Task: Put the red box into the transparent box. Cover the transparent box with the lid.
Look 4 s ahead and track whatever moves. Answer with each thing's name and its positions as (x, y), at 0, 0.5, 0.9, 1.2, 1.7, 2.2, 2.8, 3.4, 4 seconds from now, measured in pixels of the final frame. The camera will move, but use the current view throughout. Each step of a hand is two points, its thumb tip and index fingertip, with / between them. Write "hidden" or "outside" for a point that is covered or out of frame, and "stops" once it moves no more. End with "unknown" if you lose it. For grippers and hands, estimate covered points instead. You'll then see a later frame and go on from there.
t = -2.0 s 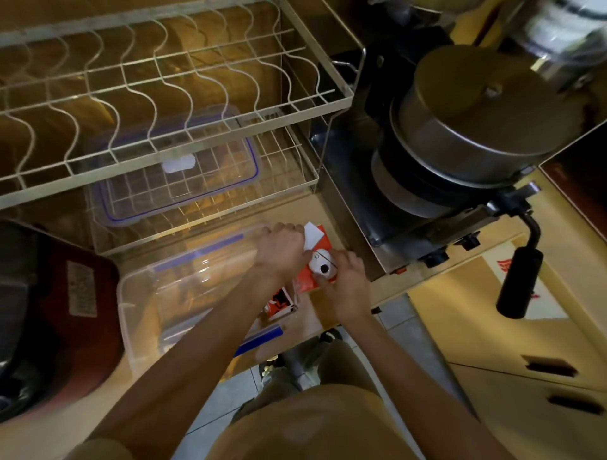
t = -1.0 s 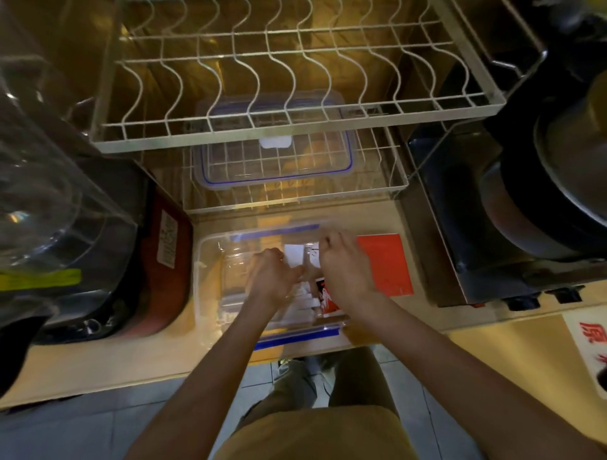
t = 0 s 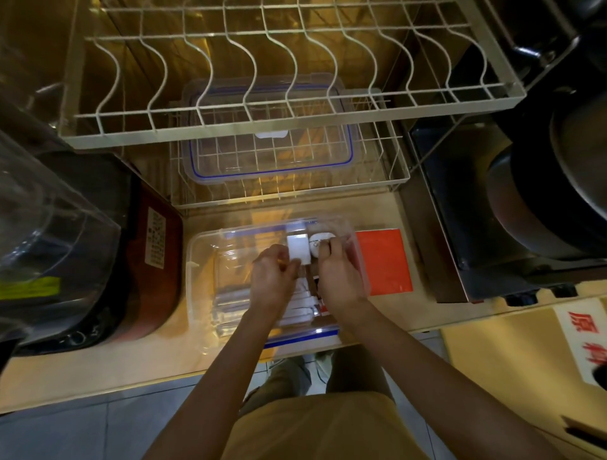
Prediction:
red box: (381, 262) (381, 262) (381, 262) (384, 263) (408, 248) (273, 247) (251, 267) (246, 270) (250, 276)
left hand: (297, 259)/(292, 254) (313, 233)/(316, 234) (393, 219)/(392, 213) (393, 247)/(376, 238) (414, 214)/(391, 201) (251, 238)/(238, 230) (233, 284)/(200, 244) (242, 297)/(220, 254) (243, 248)/(237, 233)
right hand: (325, 266)/(321, 239) (344, 244)/(338, 228) (415, 294)/(419, 295) (408, 287)/(401, 287) (432, 263)/(424, 267) (314, 232)/(303, 229) (276, 270)/(275, 250) (274, 277)/(272, 252) (291, 250)/(290, 239)

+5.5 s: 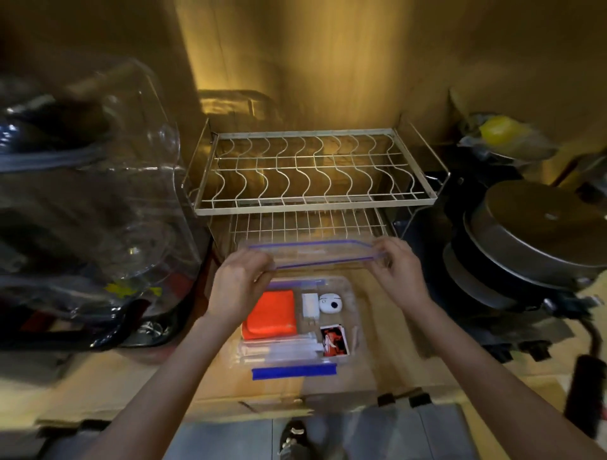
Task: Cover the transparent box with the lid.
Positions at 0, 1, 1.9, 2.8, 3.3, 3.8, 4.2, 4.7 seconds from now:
clear lid with blue rim: (315, 253) (296, 307) (294, 320) (300, 323) (299, 323) (299, 318) stops
left hand: (270, 272)/(270, 272) (231, 322)/(222, 320) (234, 324)/(224, 322) (241, 314)/(229, 314) (241, 312)/(228, 311) (241, 311)/(226, 308) stops
right hand: (367, 261)/(370, 251) (343, 278)/(343, 266) (337, 291)/(343, 274) (275, 285)/(294, 275) (275, 285)/(294, 275) (294, 375)/(300, 334) (314, 387)/(299, 331) (304, 375)/(293, 340)

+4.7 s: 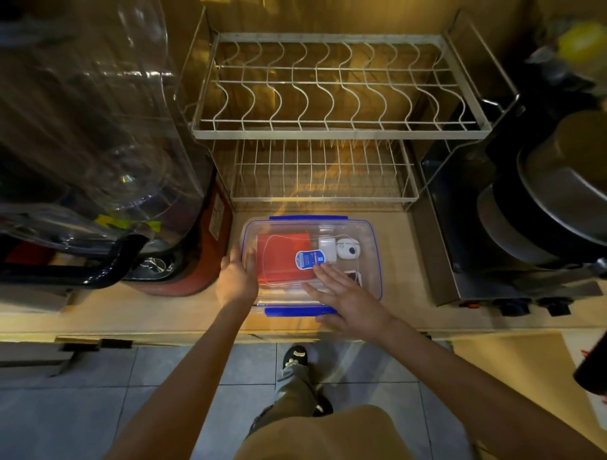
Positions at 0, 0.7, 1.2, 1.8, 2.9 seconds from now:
transparent box with blue latches: (310, 267) (310, 275) (324, 294) (353, 93) (305, 36)
clear lid with blue rim: (310, 260) (310, 263) (321, 240) (344, 6) (304, 5)
left hand: (250, 248)/(236, 243) (250, 248)/(233, 242) (240, 217)/(225, 213) outside outside
right hand: (313, 316)/(303, 281) (340, 271)/(353, 259) (392, 245)/(397, 240) outside outside/(394, 2)

